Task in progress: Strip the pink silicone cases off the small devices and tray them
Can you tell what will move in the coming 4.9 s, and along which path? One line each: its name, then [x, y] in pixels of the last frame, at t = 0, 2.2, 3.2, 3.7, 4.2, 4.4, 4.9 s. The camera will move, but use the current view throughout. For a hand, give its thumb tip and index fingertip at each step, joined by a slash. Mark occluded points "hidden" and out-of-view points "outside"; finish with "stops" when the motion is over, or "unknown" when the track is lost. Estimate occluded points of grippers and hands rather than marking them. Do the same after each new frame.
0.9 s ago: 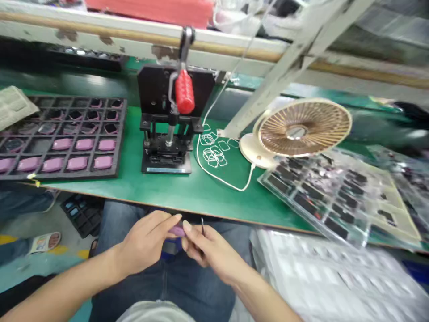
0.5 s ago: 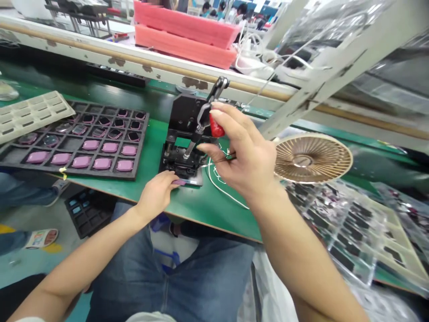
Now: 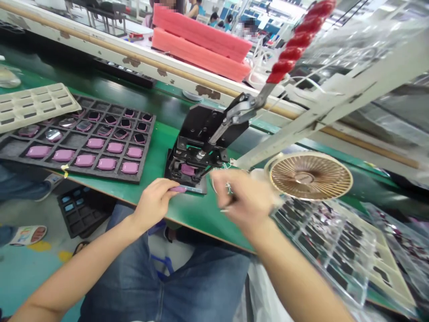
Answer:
black tweezers: [228, 206] [266, 83] hidden hidden [235, 219] [232, 227] [248, 250]
red-handled press lever: [300, 40] [284, 34] [239, 134] stops
pink smartwatch body: hidden hidden [32, 130] [69, 142] [102, 153] [157, 199] [184, 217]
left hand: [175, 188]/[181, 186] [191, 189]/[192, 170] [111, 173]/[118, 166] [64, 126]/[57, 122] [102, 152]/[99, 139] [159, 190]/[162, 186] [186, 213]/[189, 201]
right hand: [216, 172]/[210, 168] [209, 53]/[206, 82] unknown

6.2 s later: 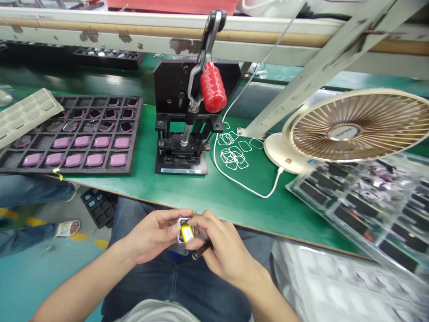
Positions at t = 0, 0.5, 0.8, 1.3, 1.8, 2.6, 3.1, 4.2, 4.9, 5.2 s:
black tweezers: [202, 250] [206, 234] [209, 226] [262, 210] [229, 261] [226, 264] [291, 175] [391, 186] [343, 274] [243, 276]
pink smartwatch body: [186, 231] [185, 224] [182, 220] [184, 219] [189, 224] [189, 223] [193, 218] [205, 244] [222, 228] [208, 221]
left hand: [181, 229]/[189, 213] [184, 225]/[190, 206] [185, 224]/[187, 203] [187, 216]/[190, 206] [198, 222]/[198, 212] [196, 222]/[197, 208] [195, 214]/[198, 206] [205, 235]/[206, 226] [215, 217]/[217, 212] [205, 225]/[199, 215]
right hand: [193, 234]/[188, 226] [184, 229]/[192, 209] [193, 224]/[189, 213] [258, 198]/[238, 195] [209, 241]/[205, 233] [201, 240]/[199, 236] [259, 164]/[255, 160] [364, 186]/[374, 188] [288, 228]/[289, 221] [215, 241]/[213, 237]

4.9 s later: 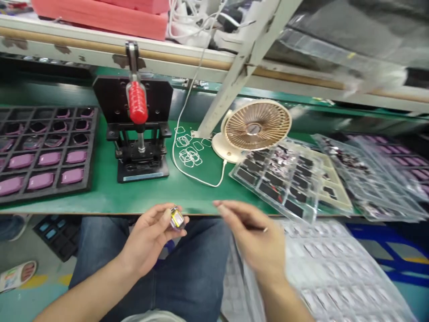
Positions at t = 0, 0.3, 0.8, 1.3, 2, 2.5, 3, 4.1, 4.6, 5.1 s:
black tweezers: [255, 228] [195, 254] [195, 255] [194, 241] hidden hidden [247, 265] [211, 294] [207, 295] [191, 295]
pink smartwatch body: [176, 218] [165, 216] [164, 217] [162, 225] [179, 251] [190, 253] [211, 272] [170, 248] [171, 248] [167, 245]
pink watch back cover: hidden hidden hidden hidden hidden hidden [216, 251] [175, 249] [173, 248] [169, 245]
left hand: [171, 211]/[174, 206] [162, 220]/[158, 212] [163, 223]/[158, 205] [159, 234]/[157, 214] [175, 242]/[176, 234] [189, 246]/[187, 232] [214, 273]/[217, 260] [167, 264]/[171, 231] [169, 265]/[172, 233] [167, 260]/[169, 230]
right hand: [224, 205]/[224, 200] [175, 232]/[169, 229] [173, 232]/[168, 231] [165, 236]/[171, 213] [281, 249]/[280, 254] [287, 228]/[293, 230] [221, 251]/[218, 254] [184, 261]/[177, 255] [184, 260]/[176, 254] [185, 267]/[170, 250]

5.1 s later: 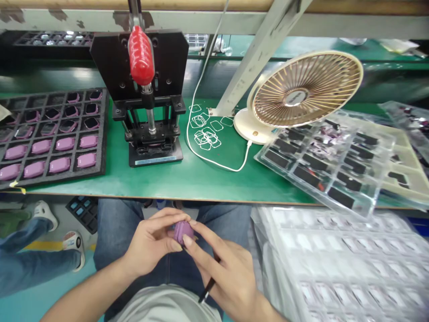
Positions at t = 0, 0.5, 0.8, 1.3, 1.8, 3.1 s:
black tweezers: [210, 284] [210, 257] [207, 262] [211, 226] [201, 215] hidden
pink smartwatch body: [183, 233] [180, 227] [183, 234] [185, 233] [178, 224] [115, 193]
pink watch back cover: [184, 233] [181, 227] [183, 233] [185, 232] [178, 224] [115, 192]
left hand: [183, 248]/[185, 217] [175, 227]/[178, 212] [177, 234]/[180, 222] [180, 233]/[188, 220] [164, 224]/[180, 216] [113, 194]/[118, 187]
right hand: [202, 255]/[185, 237] [187, 237]/[189, 226] [186, 241]/[185, 242] [188, 217]/[193, 239] [176, 210]/[187, 233] [155, 147]/[152, 139]

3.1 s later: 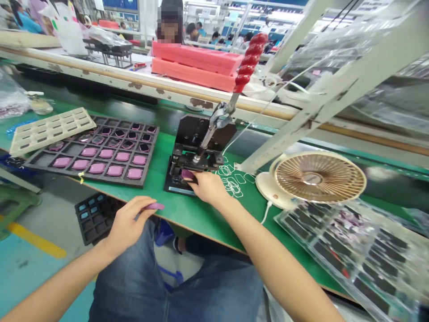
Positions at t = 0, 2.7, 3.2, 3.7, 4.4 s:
black tweezers: hidden hidden hidden [153, 201] [141, 194]
red-handled press lever: [250, 63] [211, 130] [214, 134] [217, 138] [217, 138]
beige compartment tray: [52, 131] [52, 131] [60, 129] [45, 128] [62, 120]
pink smartwatch body: [188, 175] [77, 149] stops
left hand: [153, 207]/[158, 202] [117, 218]/[128, 211] [14, 139]/[13, 142] [19, 133]/[20, 133] [58, 149]/[52, 144]
right hand: [188, 179]/[186, 172] [218, 156]/[206, 139] unknown

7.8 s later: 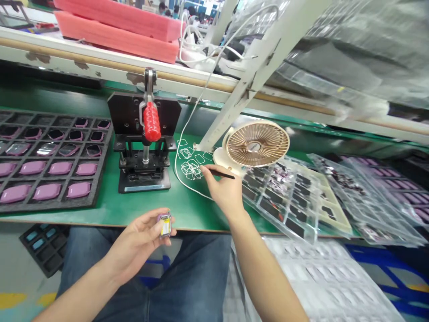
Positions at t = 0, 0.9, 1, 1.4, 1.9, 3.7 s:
black tweezers: [219, 174] [287, 180] [286, 181] [340, 190] [203, 236] [317, 255]
pink smartwatch body: [165, 224] [172, 238] [173, 238] [181, 222] [162, 215] [189, 265]
left hand: [165, 221]/[169, 209] [171, 230]/[171, 221] [173, 231]/[171, 222] [175, 219]/[175, 210] [155, 216]/[152, 200] [194, 265]/[188, 246]
right hand: [202, 164]/[203, 167] [277, 182]/[283, 182] [277, 182]/[282, 182] [293, 186]/[290, 189] [173, 227]/[168, 226] [308, 253]/[314, 256]

